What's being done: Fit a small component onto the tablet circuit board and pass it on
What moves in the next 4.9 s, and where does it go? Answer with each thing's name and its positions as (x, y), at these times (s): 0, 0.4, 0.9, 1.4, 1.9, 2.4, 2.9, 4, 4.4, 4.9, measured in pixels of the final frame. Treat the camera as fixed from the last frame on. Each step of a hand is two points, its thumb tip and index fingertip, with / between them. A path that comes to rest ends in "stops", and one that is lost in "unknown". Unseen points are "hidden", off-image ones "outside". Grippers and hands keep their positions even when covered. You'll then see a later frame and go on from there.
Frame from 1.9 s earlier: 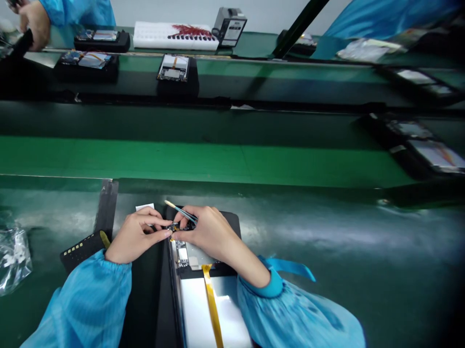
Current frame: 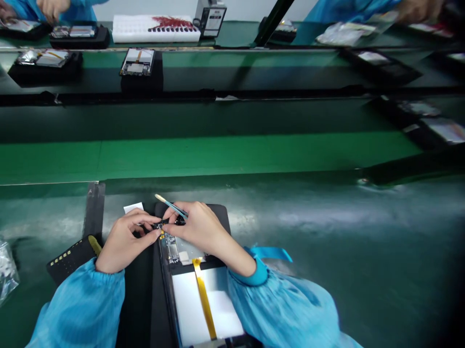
light blue tweezers with cream end: (173, 207) (175, 241) (170, 255) (169, 255) (167, 258) (178, 218) (172, 215) (174, 211) (168, 218) (159, 226)
right hand: (166, 226)/(163, 222) (175, 235)/(164, 232) (177, 243)/(164, 233) (177, 244)/(165, 233) (175, 248)/(166, 237) (172, 221)/(170, 219) (170, 222)/(173, 220) (168, 226)/(171, 223) (165, 225)/(169, 221) (168, 225)/(168, 225)

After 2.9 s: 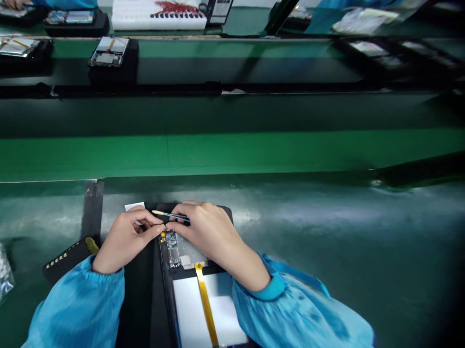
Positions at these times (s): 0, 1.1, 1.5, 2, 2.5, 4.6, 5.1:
light blue tweezers with cream end: (173, 216) (175, 212) (169, 219) (159, 227) (155, 229) hidden hidden
left hand: (164, 225)/(164, 228) (162, 232)/(164, 226) (162, 232)/(165, 227) (160, 233)/(163, 230) (159, 235)/(157, 236) unknown
right hand: (171, 223)/(173, 222) (169, 227)/(172, 224) (166, 227)/(169, 222) (169, 227)/(169, 227) (163, 223)/(161, 224) unknown

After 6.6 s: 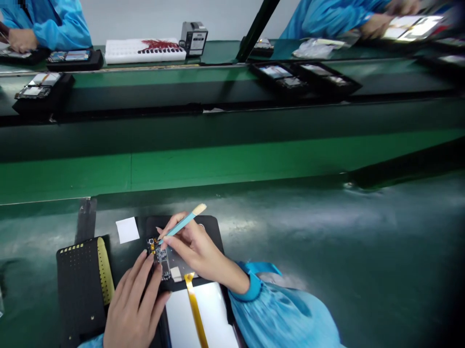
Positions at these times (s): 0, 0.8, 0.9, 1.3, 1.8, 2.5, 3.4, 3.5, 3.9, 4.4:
light blue tweezers with cream end: (181, 224) (178, 230) (178, 230) (180, 230) (183, 228) (194, 215) (193, 215) (193, 214) (198, 212) (199, 211)
left hand: (164, 288)/(160, 267) (165, 288)/(162, 268) (166, 286)/(161, 267) (164, 285)/(160, 268) (162, 285)/(159, 275) (154, 264)/(152, 246) (152, 262)/(157, 245) (155, 264)/(156, 245) (153, 262)/(156, 244) (153, 266)/(154, 246)
right hand: (165, 236)/(168, 232) (162, 240)/(161, 239) (162, 240)/(161, 239) (163, 241)/(162, 239) (164, 240)/(165, 237) (183, 217)/(181, 213) (179, 218)/(177, 214) (180, 217)/(177, 213) (186, 213)/(183, 210) (188, 211)/(185, 208)

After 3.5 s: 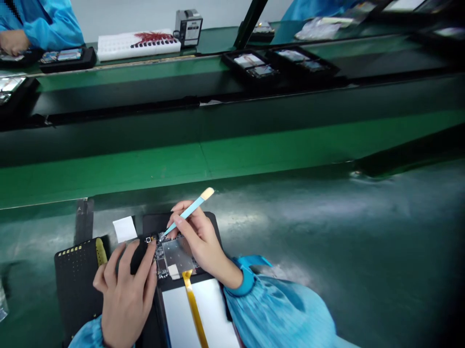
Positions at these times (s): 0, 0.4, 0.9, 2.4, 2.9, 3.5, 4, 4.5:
light blue tweezers with cream end: (188, 212) (193, 210) (194, 209) (223, 269) (217, 323) (227, 323) (199, 215) (193, 220)
small white square sticker sheet: (124, 229) (124, 229) (124, 229) (142, 261) (147, 282) (143, 285) (108, 230) (111, 232)
left hand: (152, 263)/(154, 244) (150, 261)/(154, 243) (150, 265)/(151, 245) (132, 256)/(135, 255) (126, 294)/(143, 287) (128, 285)/(139, 284) (115, 230)/(109, 213) (161, 261)/(165, 254)
right hand: (175, 215)/(173, 211) (181, 211)/(178, 208) (183, 209)/(181, 206) (178, 271)/(182, 275) (169, 303)/(172, 333) (174, 302)/(171, 328) (177, 220)/(192, 218) (174, 224)/(184, 222)

